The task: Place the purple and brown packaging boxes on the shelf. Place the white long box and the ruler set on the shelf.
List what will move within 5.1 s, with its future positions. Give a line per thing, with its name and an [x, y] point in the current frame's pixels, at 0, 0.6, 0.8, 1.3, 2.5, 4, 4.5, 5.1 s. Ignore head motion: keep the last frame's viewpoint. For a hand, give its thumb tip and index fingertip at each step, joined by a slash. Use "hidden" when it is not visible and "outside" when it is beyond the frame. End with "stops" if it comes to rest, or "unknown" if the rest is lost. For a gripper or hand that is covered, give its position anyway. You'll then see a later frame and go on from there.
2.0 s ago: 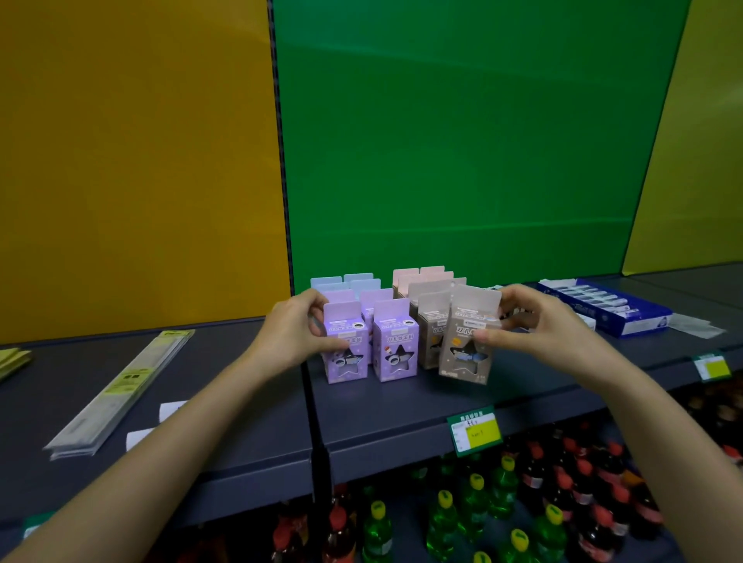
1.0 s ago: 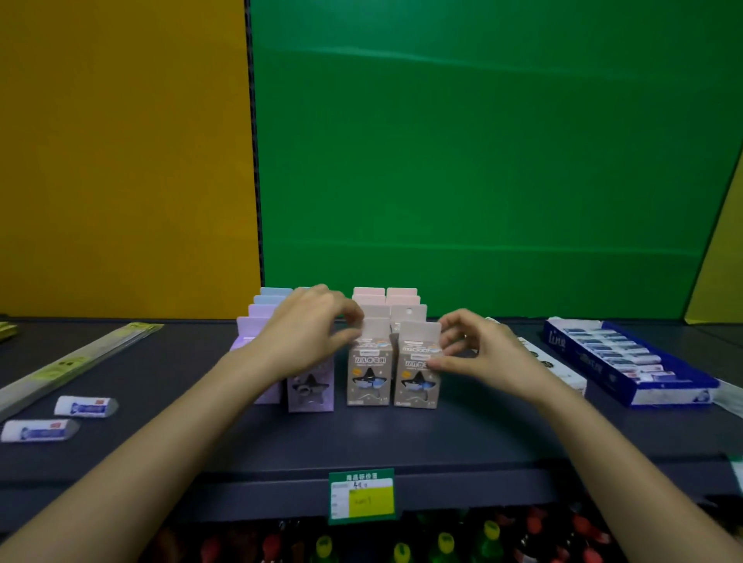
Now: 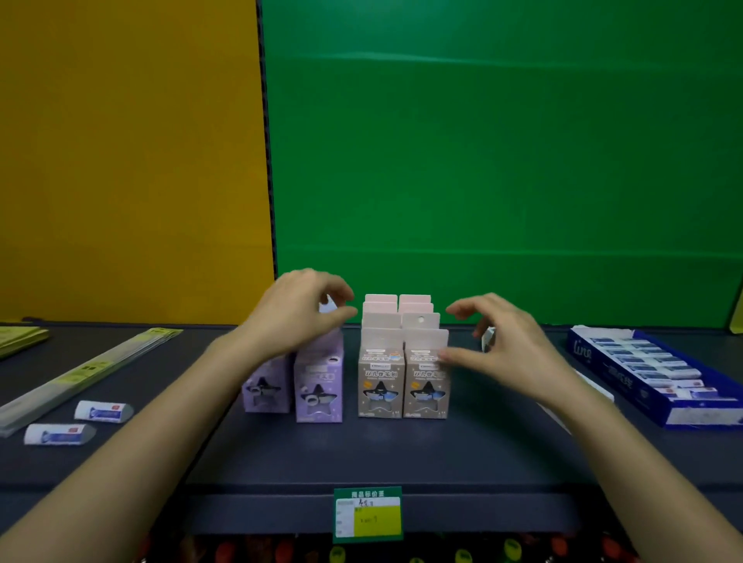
long white box with black band: [569, 383] [569, 383] [569, 383] [569, 383] [562, 381] outside outside outside
straight ruler in yellow-labelled sleeve: outside outside outside outside outside [730, 373] [740, 378] [712, 330]
left hand: [360, 304]/[356, 294] [267, 331]/[274, 318] [265, 332]/[273, 323] [269, 331]/[275, 322] [541, 387]/[523, 382] outside outside outside
right hand: [436, 353]/[442, 312] [327, 336]/[324, 325] [324, 334]/[323, 329] [315, 331]/[315, 321] [520, 363]/[548, 347] outside outside outside

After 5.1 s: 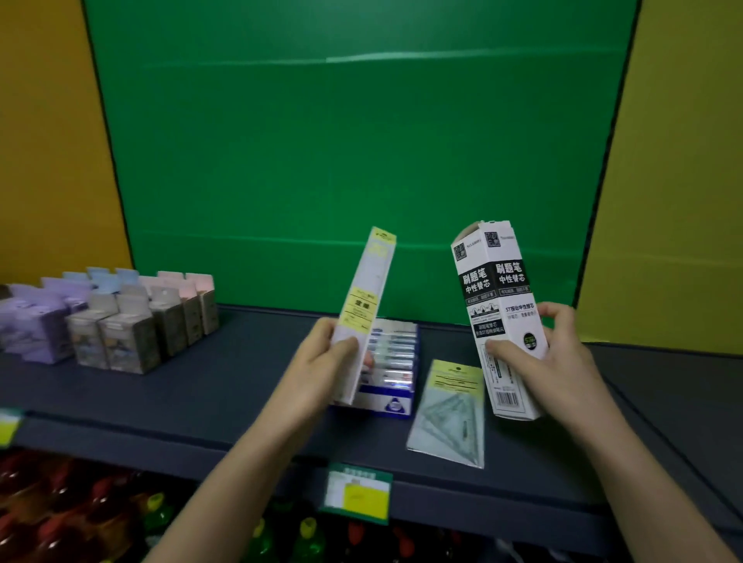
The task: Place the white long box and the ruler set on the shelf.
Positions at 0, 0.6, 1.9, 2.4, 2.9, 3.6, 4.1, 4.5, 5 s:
long white box with black band: [500, 320] [113, 322] outside outside outside outside stops
straight ruler in yellow-labelled sleeve: [361, 313] outside outside outside outside outside outside outside outside
left hand: [354, 338]/[365, 338] outside outside outside outside outside outside outside outside
right hand: [487, 338]/[523, 308] [69, 343]/[115, 298] outside outside outside outside outside outside outside

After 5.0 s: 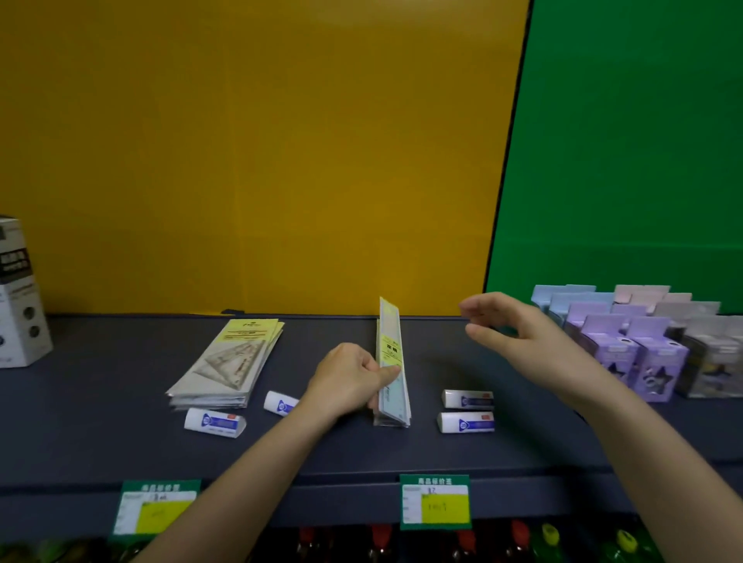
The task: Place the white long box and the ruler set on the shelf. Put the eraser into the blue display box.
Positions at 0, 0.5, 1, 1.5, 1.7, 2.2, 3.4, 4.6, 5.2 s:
white and blue eraser: [468, 399] [468, 399] [477, 385] [549, 387] [611, 407] outside outside outside outside
white and blue eraser: [467, 423] [467, 423] [470, 422] [467, 390] [504, 390] outside outside outside outside
left hand: [398, 362]/[374, 396] [404, 362]/[368, 375] [469, 400]/[458, 380] [486, 390]/[473, 382] [529, 391]/[519, 383] outside outside outside outside
right hand: [463, 322]/[454, 303] [468, 344]/[455, 334] [470, 390]/[464, 379] [540, 392]/[536, 383] [601, 417]/[598, 405] outside outside outside outside

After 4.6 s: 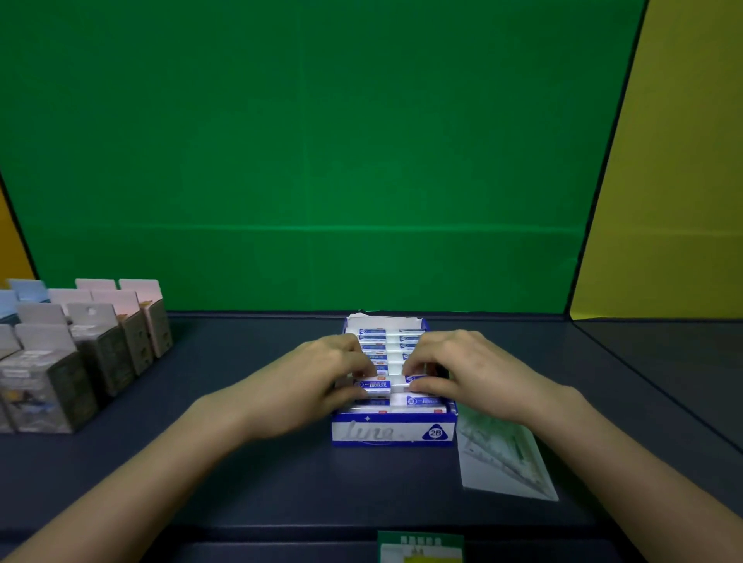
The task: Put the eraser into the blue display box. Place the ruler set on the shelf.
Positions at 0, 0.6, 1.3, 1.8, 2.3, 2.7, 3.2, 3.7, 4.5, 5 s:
triangle ruler set packet: [502, 447] [502, 447] [490, 423] [534, 387] [179, 385] outside outside outside outside outside
white and blue eraser: [418, 382] [417, 399] [415, 402] [415, 402] hidden hidden hidden hidden hidden hidden
white and blue eraser: [369, 385] [368, 398] [362, 399] [362, 399] hidden hidden hidden hidden hidden hidden
left hand: [379, 384]/[382, 370] [372, 392]/[378, 385] [344, 368]/[349, 361] [285, 403]/[290, 385] outside outside unknown
right hand: [404, 380]/[397, 367] [404, 377]/[398, 366] [452, 425]/[515, 397] [521, 387]/[544, 387] [200, 385]/[202, 328] outside outside outside outside outside

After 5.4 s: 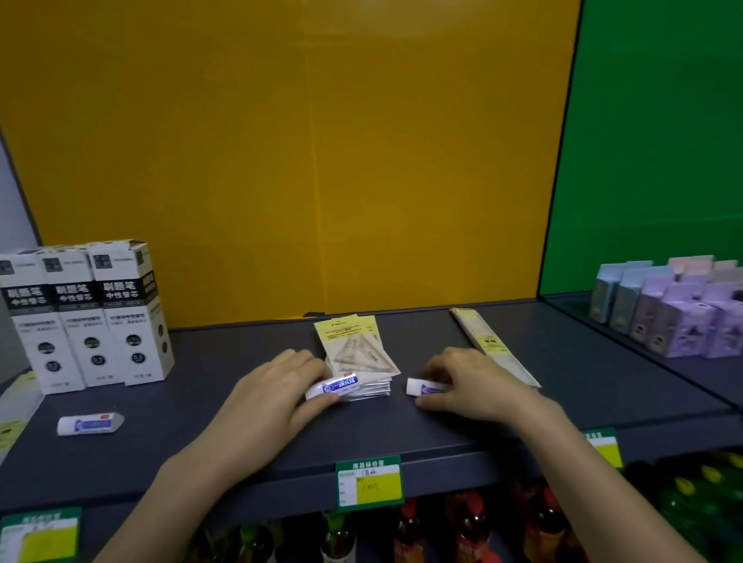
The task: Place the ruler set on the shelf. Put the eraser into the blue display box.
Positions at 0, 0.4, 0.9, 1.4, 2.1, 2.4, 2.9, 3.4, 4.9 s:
white and blue eraser: [333, 387] [330, 361] [393, 347] outside outside outside outside outside hidden
white and blue eraser: [428, 388] [422, 349] [479, 346] outside outside outside outside outside hidden
left hand: [346, 397]/[339, 383] [334, 360]/[331, 358] [405, 359]/[392, 346] outside outside outside outside outside outside
right hand: [412, 394]/[421, 373] [413, 346]/[415, 354] [472, 344]/[472, 350] outside outside outside outside outside outside

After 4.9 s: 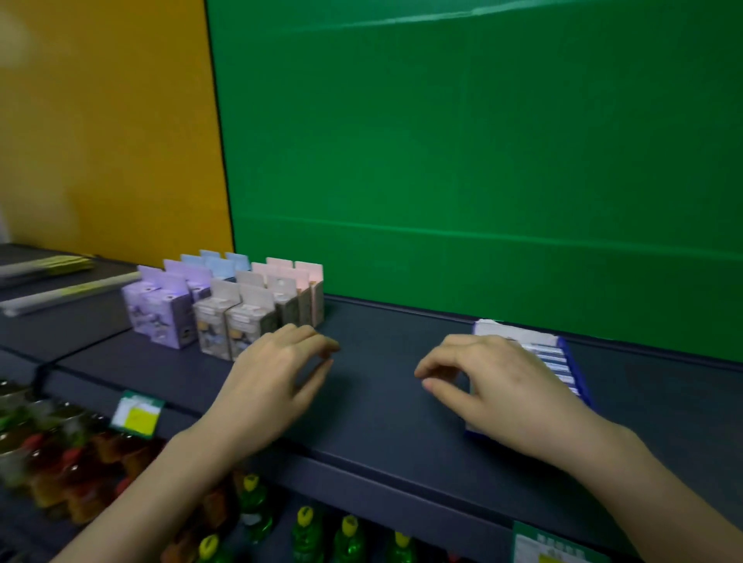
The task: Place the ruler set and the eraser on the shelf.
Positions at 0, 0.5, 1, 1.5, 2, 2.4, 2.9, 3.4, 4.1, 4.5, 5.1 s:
white and blue eraser: hidden outside outside outside outside outside outside outside outside outside [18, 285]
straight ruler in yellow-labelled sleeve: hidden outside outside outside outside outside outside outside outside outside [32, 268]
left hand: [331, 360]/[335, 357] outside/[18, 380] outside outside outside outside outside outside outside outside [18, 273]/[25, 269]
right hand: [420, 373]/[409, 372] [98, 374]/[101, 372] outside outside outside outside outside outside outside outside outside/[15, 285]

